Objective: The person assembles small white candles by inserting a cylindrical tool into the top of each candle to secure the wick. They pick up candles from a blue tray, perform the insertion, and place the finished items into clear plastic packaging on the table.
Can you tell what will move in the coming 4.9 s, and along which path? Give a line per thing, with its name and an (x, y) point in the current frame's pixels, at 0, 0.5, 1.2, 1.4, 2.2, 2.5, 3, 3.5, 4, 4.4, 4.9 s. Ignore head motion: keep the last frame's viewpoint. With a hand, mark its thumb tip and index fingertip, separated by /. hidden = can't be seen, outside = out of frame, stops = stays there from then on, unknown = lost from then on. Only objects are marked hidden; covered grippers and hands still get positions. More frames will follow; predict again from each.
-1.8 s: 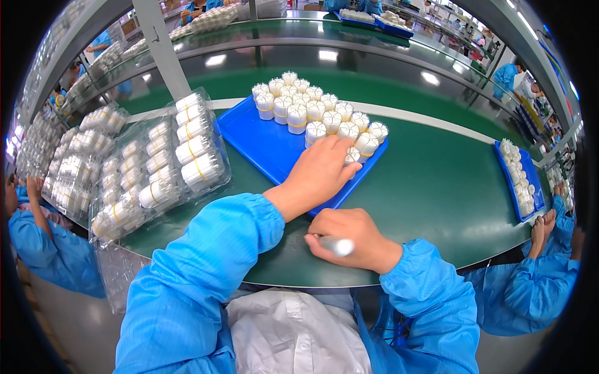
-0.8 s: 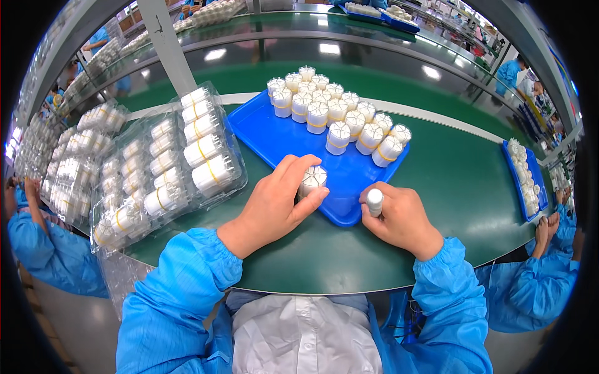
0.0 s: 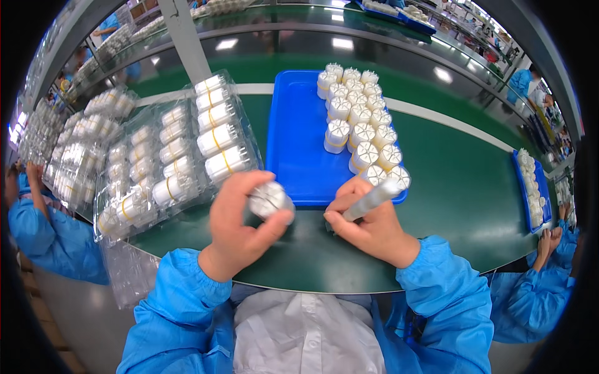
tape-wrapped cylindrical hand tool: (368, 202) (376, 213) (385, 236) (396, 216) (386, 232) (393, 217) (398, 218) (391, 228) (365, 255) (350, 264) (298, 248)
rubber-banded white candle bundle: (270, 201) (305, 243) (320, 246) (321, 245) (321, 245) (321, 244) (320, 243) (322, 245) (185, 181) (243, 218) (245, 217)
left hand: (285, 212)/(269, 178) (316, 256)/(308, 222) (323, 255)/(319, 225) (324, 258)/(321, 227) (325, 258)/(319, 216) (324, 258)/(320, 216) (323, 259)/(318, 213) (327, 261)/(321, 225) (202, 199)/(178, 161) (254, 232)/(239, 199) outside/(379, 329)
right hand: (325, 220)/(328, 213) (333, 222)/(343, 222) (330, 235)/(335, 233) (338, 227)/(342, 227) (332, 232)/(336, 232) (338, 226)/(341, 227) (336, 229)/(340, 228) (338, 228)/(342, 225) (328, 245)/(335, 244) (318, 257)/(330, 253) (305, 257)/(315, 245)

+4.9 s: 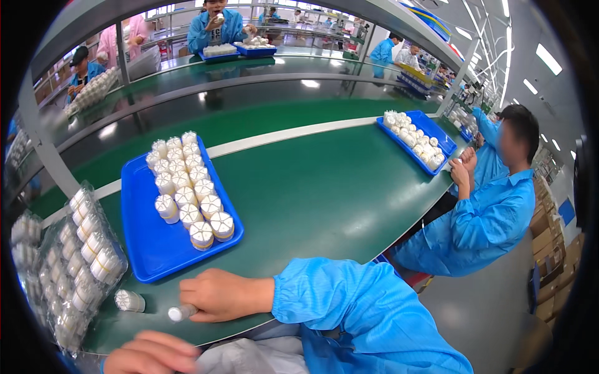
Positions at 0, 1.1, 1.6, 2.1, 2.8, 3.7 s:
tape-wrapped cylindrical hand tool: (183, 311) (223, 307) (223, 296) (222, 297) (179, 311) (175, 313)
right hand: (194, 316)/(195, 303) (205, 309)/(207, 303) (207, 301)/(209, 299) (205, 303)/(207, 298) (198, 312)/(197, 297) (197, 313)/(196, 297)

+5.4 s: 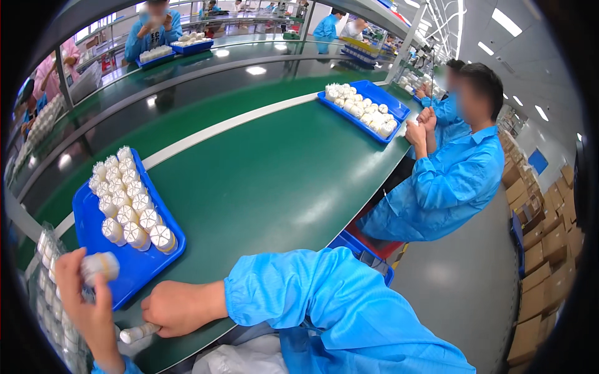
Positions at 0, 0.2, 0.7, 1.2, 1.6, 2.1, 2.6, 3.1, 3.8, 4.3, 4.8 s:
tape-wrapped cylindrical hand tool: (140, 332) (174, 276) (173, 271) (175, 264) (172, 261) (170, 256) (171, 257) (172, 258) (168, 271) (165, 261) (168, 258)
rubber-banded white candle bundle: (98, 267) (128, 322) (155, 316) (151, 314) (155, 314) (135, 313) (135, 310) (133, 312) (160, 306) stops
left hand: (103, 279)/(93, 256) (131, 331)/(115, 305) (168, 318)/(140, 301) (164, 319)/(136, 300) (156, 324)/(131, 296) (103, 310)/(127, 291) (102, 311)/(122, 294) (118, 318)/(122, 294) (171, 318)/(143, 296) (166, 315)/(142, 294) (169, 313)/(140, 289)
right hand: (165, 330)/(161, 321) (150, 306)/(152, 304) (148, 294)/(152, 293) (146, 282)/(148, 283) (146, 282)/(149, 283) (147, 277)/(151, 281) (148, 280)/(150, 282) (148, 282)/(151, 283) (145, 295)/(149, 293) (145, 288)/(150, 286) (145, 287)/(149, 286)

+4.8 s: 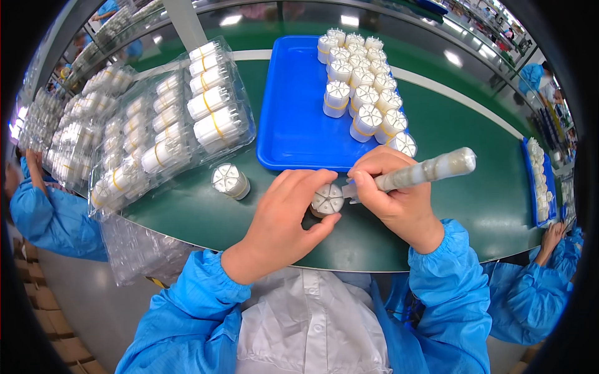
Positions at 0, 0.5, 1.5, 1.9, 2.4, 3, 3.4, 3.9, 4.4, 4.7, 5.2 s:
tape-wrapped cylindrical hand tool: (410, 176) (405, 172) (400, 185) (413, 173) (394, 186) (383, 193) (368, 216) (364, 215) (370, 208) (368, 208) (342, 217)
rubber-banded white candle bundle: (230, 181) (230, 181) (230, 181) (230, 181) (235, 176) (199, 149) (183, 136) (168, 123) (169, 122) (164, 121) (159, 130)
rubber-banded white candle bundle: (327, 200) (328, 203) (330, 203) (303, 226) hidden hidden hidden (171, 93) (168, 97) (167, 100) (164, 107)
left hand: (329, 216)/(333, 174) (328, 215)/(330, 176) (333, 220)/(336, 174) (307, 238)/(300, 201) (245, 192)/(221, 158) (171, 96)/(154, 95) (221, 75)/(219, 73) (163, 102)/(168, 81) (159, 132)/(165, 106) (156, 128)/(158, 106) (308, 126)/(319, 104)
right hand: (350, 178)/(355, 181) (350, 181)/(354, 184) (343, 189)/(350, 189) (358, 174)/(364, 179) (345, 187)/(352, 192) (338, 195)/(346, 196) (330, 205)/(338, 205) (329, 204)/(337, 205) (332, 202)/(340, 202) (332, 202)/(340, 202) (324, 212)/(331, 209)

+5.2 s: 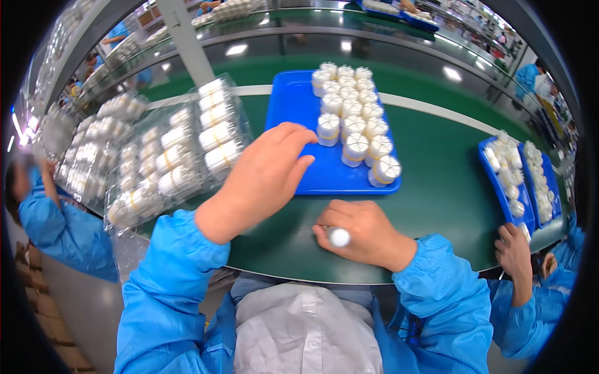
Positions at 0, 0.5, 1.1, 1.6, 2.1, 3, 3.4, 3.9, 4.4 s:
tape-wrapped cylindrical hand tool: (336, 236) (304, 216) (390, 198) (391, 199) (386, 204) (384, 206) (387, 199) (393, 195) (356, 256)
rubber-banded white candle bundle: (328, 129) (308, 137) (321, 227) (320, 225) (321, 226) (318, 224) (318, 224) (303, 219) (245, 198)
left hand: (302, 156)/(310, 136) (308, 148)/(305, 119) (323, 241)/(322, 198) (326, 239)/(323, 202) (322, 236)/(320, 200) (321, 238)/(321, 197) (322, 242)/(318, 199) (303, 233)/(302, 200) (315, 187)/(314, 156)
right hand: (320, 231)/(326, 228) (312, 231)/(320, 225) (339, 206)/(346, 206) (336, 208)/(343, 210) (334, 209)/(341, 210) (331, 212)/(339, 212) (334, 207)/(341, 208) (341, 201)/(348, 207) (320, 241)/(331, 238)

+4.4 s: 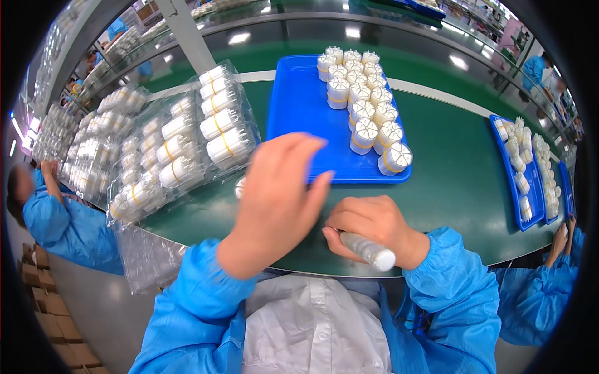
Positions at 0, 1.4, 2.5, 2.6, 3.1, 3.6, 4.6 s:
tape-wrapped cylindrical hand tool: (365, 249) (398, 205) (401, 191) (397, 197) (399, 191) (400, 189) (389, 201)
rubber-banded white candle bundle: (364, 136) (333, 216) (332, 215) (330, 214) (332, 215) (332, 215) hidden
left hand: (320, 175)/(320, 142) (334, 228)/(334, 193) (334, 231)/(334, 190) (333, 230)/(332, 187) (335, 233)/(331, 183) (330, 233)/(332, 186) (263, 203)/(244, 169)
right hand: (326, 232)/(338, 229) (342, 202)/(351, 205) (346, 197)/(353, 198) (343, 200)/(350, 201) (346, 198)/(352, 200) (346, 196)/(353, 197) (344, 204)/(352, 206)

